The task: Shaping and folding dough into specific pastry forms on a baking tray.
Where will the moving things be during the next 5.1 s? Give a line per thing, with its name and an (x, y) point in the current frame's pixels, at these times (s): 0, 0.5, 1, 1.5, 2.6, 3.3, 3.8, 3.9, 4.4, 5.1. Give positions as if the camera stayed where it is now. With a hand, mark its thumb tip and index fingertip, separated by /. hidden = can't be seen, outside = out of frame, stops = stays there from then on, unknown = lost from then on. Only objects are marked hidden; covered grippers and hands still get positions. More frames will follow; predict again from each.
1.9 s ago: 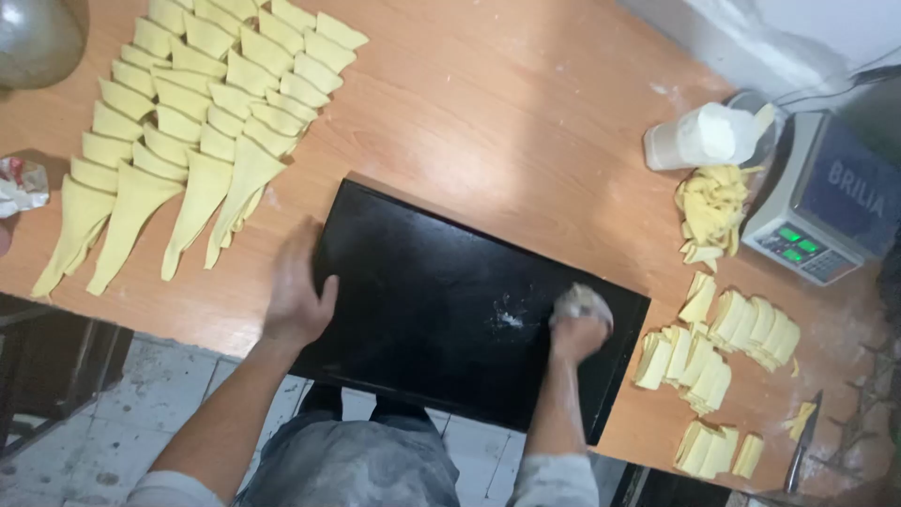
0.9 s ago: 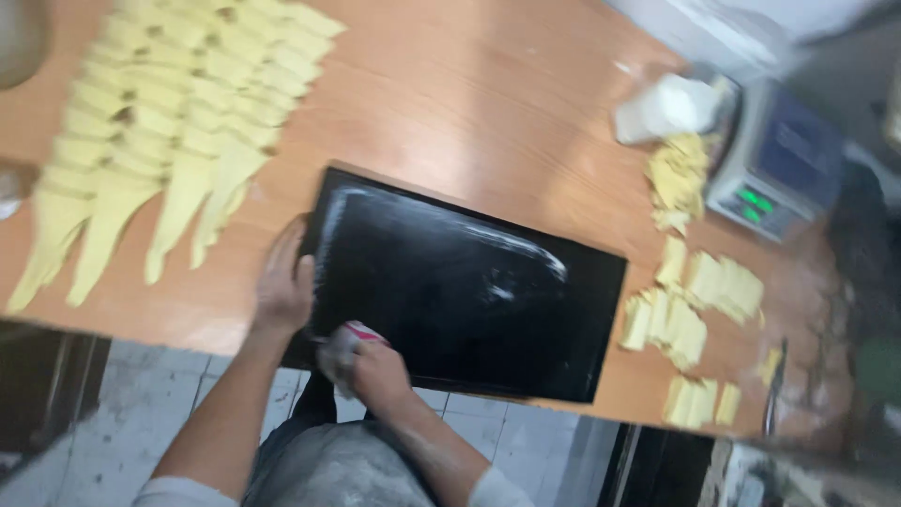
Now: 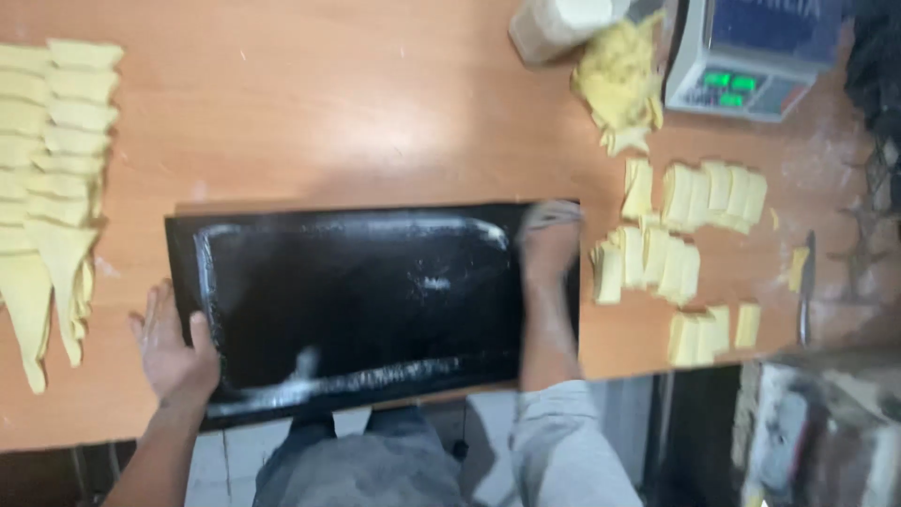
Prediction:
crumpled red and white grease wrapper: (550, 220) (575, 336) (557, 269) (520, 233) (280, 307) (409, 309) (485, 340) (530, 353) (238, 401) (557, 216)
black baking tray: (377, 307) (381, 311) (389, 306) (374, 309) (299, 321) (298, 338) (309, 328) (315, 328) (339, 330) (345, 311)
left hand: (200, 318)/(171, 283) (202, 315)/(177, 280) (205, 314)/(179, 276) (198, 319)/(160, 282) (152, 328)/(125, 294) (149, 347)/(131, 313) (155, 337)/(131, 299) (161, 338)/(136, 301) (170, 323)/(146, 288) (179, 325)/(148, 285)
right hand: (524, 219)/(528, 229) (537, 341)/(551, 344) (541, 271)/(539, 269) (500, 227)/(499, 236) (294, 317)/(299, 313) (391, 305)/(392, 295) (497, 339)/(503, 330) (498, 333)/(507, 325) (251, 415)/(257, 404) (553, 217)/(554, 210)

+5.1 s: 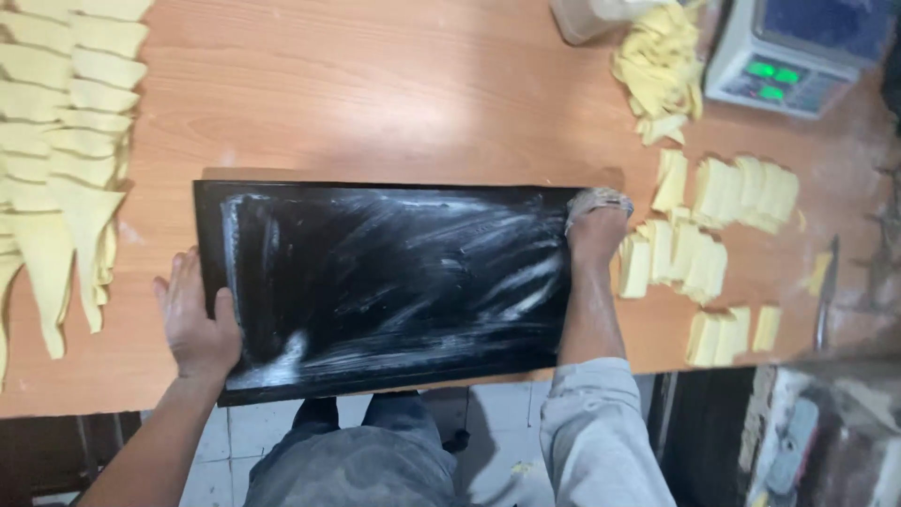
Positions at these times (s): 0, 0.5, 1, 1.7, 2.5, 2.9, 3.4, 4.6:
crumpled red and white grease wrapper: (598, 207) (507, 332) (471, 167) (441, 96) stops
black baking tray: (401, 286) (398, 299) (389, 294) (379, 303) (403, 296) (417, 294) stops
rectangular dough strip: hidden hidden hidden hidden (556, 301) (562, 319) (466, 417) (208, 203)
rectangular dough strip: (633, 266) (633, 266) (633, 266) (614, 295) (532, 306) (535, 316) (532, 299) (532, 299)
left hand: (225, 293)/(197, 251) (223, 302)/(204, 261) (236, 300)/(205, 272) (217, 301)/(185, 272) (241, 303)/(218, 270) (267, 356)/(237, 326) (446, 422)/(459, 392) (212, 207)/(199, 199)
right hand: (590, 209)/(591, 203) (505, 344)/(500, 324) (526, 216)/(537, 186) (638, 302)/(625, 267) (563, 308)/(575, 281) (562, 313)/(582, 303) (476, 370)/(463, 346) (225, 211)/(258, 193)

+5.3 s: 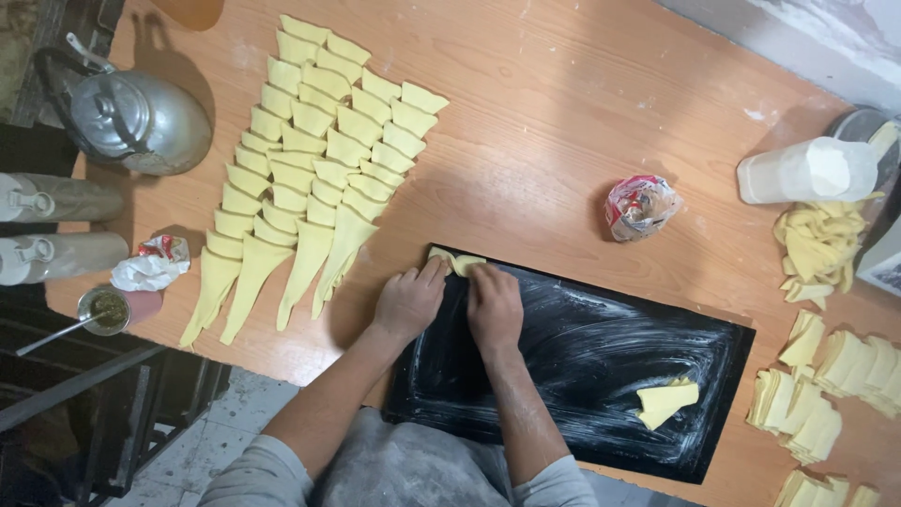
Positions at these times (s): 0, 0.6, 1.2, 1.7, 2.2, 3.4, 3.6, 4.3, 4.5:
rectangular dough strip: (667, 400) (667, 400) (567, 345) (472, 364) (466, 299) (444, 289) (450, 301) stops
rectangular dough strip: hidden hidden (678, 412) (678, 412) (678, 412) (678, 412) (678, 412) (680, 402) (573, 450)
left hand: (440, 282)/(443, 260) (435, 306)/(442, 286) (510, 459)/(521, 420) (474, 396)/(480, 383) (458, 300)/(452, 287) (418, 318)/(431, 296) (419, 327)/(424, 300) (520, 462)/(534, 429) (551, 473)/(579, 463)
right hand: (474, 277)/(481, 264) (563, 346)/(568, 334) (625, 375)/(623, 365) (491, 385)/(493, 369) (469, 308)/(481, 295) (463, 320)/(461, 292) (558, 352)/(559, 337) (702, 398)/(699, 391) (590, 421)/(574, 402)

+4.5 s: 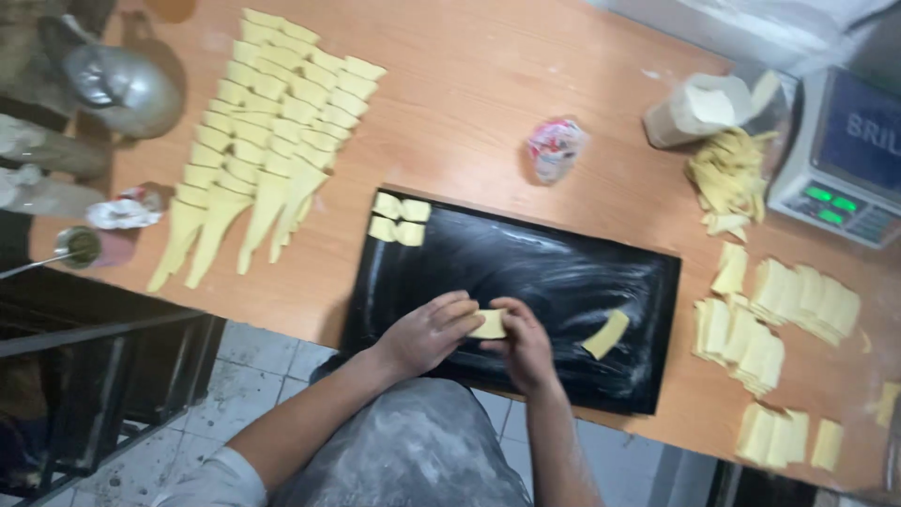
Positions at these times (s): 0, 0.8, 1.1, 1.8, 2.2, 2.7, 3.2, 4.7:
rectangular dough strip: (486, 324) (396, 255) (389, 249) (378, 246) (378, 248) (378, 253) (374, 238) (374, 238)
rectangular dough strip: (605, 334) (605, 334) (605, 334) (605, 334) (605, 334) (605, 334) (591, 327) (386, 269)
left hand: (463, 338)/(480, 317) (382, 250)/(378, 238) (377, 245)/(372, 238) (360, 261)/(368, 250) (365, 264)/(368, 253) (363, 268)/(372, 261) (372, 342)/(380, 326) (372, 261)/(370, 262)
right hand: (511, 315)/(498, 303) (400, 258)/(415, 245) (395, 252)/(410, 245) (396, 245)/(410, 243) (395, 246)/(411, 245) (401, 275)/(394, 255) (594, 324)/(611, 315) (380, 271)/(396, 256)

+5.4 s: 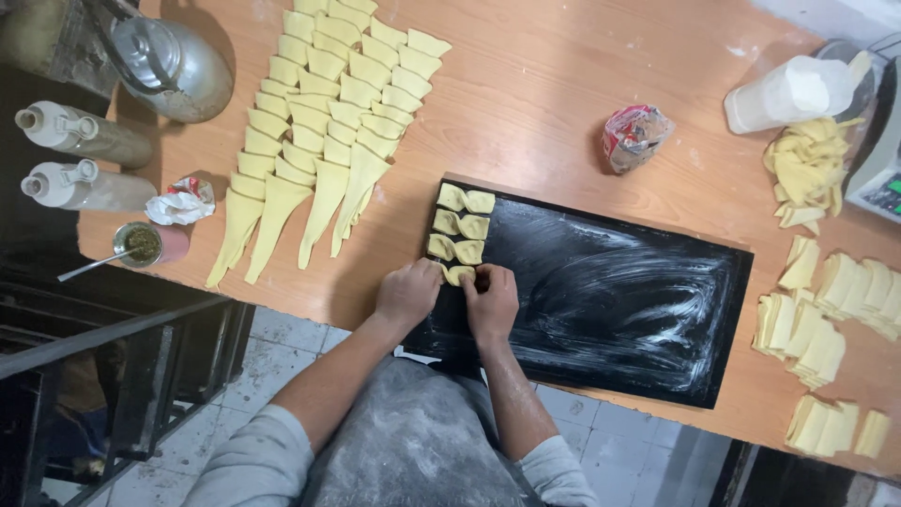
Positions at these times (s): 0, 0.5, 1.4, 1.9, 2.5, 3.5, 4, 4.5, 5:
rectangular dough strip: (453, 275) (450, 283) (437, 261) stops
small stack of tapered dough strips: (800, 263) (800, 263) (800, 263) (795, 233) (628, 295) stops
stack of rectangular dough strips: (774, 324) (774, 324) (774, 324) (774, 324) (763, 307) (549, 301) (558, 300) stops
rectangular dough strip: hidden hidden hidden hidden hidden hidden (550, 317) (452, 359) (440, 287)
left hand: (439, 279)/(433, 278) (426, 304)/(438, 280) (450, 309)/(451, 293) (472, 314)/(474, 301) (472, 325)/(474, 313) (466, 335)/(466, 325) (454, 375)/(457, 347) (434, 367)/(448, 358) (424, 277)/(423, 271)
right hand: (464, 278)/(478, 273) (466, 314)/(461, 284) (793, 255)/(805, 253) (762, 246)/(781, 245) (777, 303)/(766, 272) (567, 314)/(569, 290) (553, 319)/(568, 321) (465, 360)/(468, 345) (438, 287)/(451, 273)

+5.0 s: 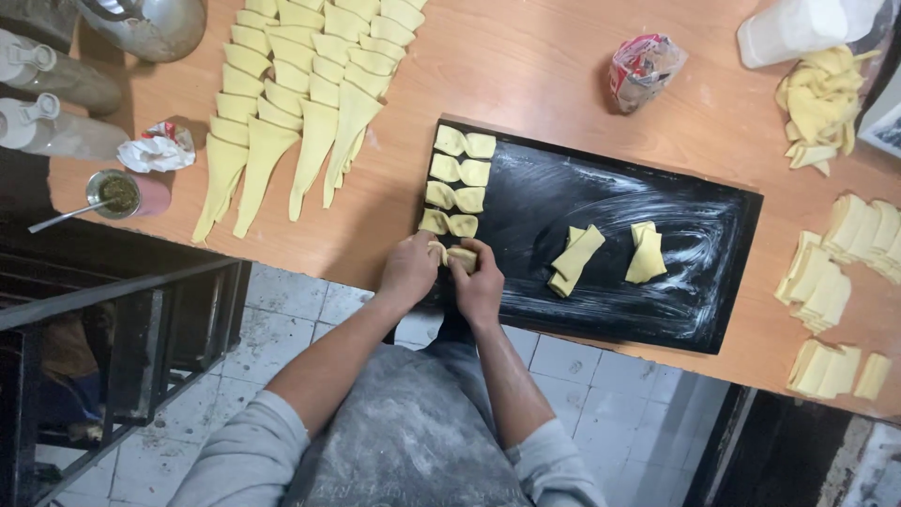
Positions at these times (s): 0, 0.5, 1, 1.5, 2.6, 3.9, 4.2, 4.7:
rectangular dough strip: (579, 252) (579, 252) (579, 252) (586, 260) (450, 301) (439, 289) (441, 300) (444, 300)
left hand: (436, 246)/(434, 240) (427, 259)/(427, 250) (415, 276)/(427, 248) (414, 305)/(421, 292) (435, 297)/(432, 285) (422, 325)/(424, 295) (422, 311)/(420, 306) (427, 274)/(427, 266)
right hand: (452, 256)/(465, 242) (456, 253)/(471, 246) (456, 287)/(451, 260) (570, 275)/(589, 269) (453, 310)/(462, 295) (440, 318)/(444, 293) (460, 306)/(459, 295) (455, 265)/(472, 261)

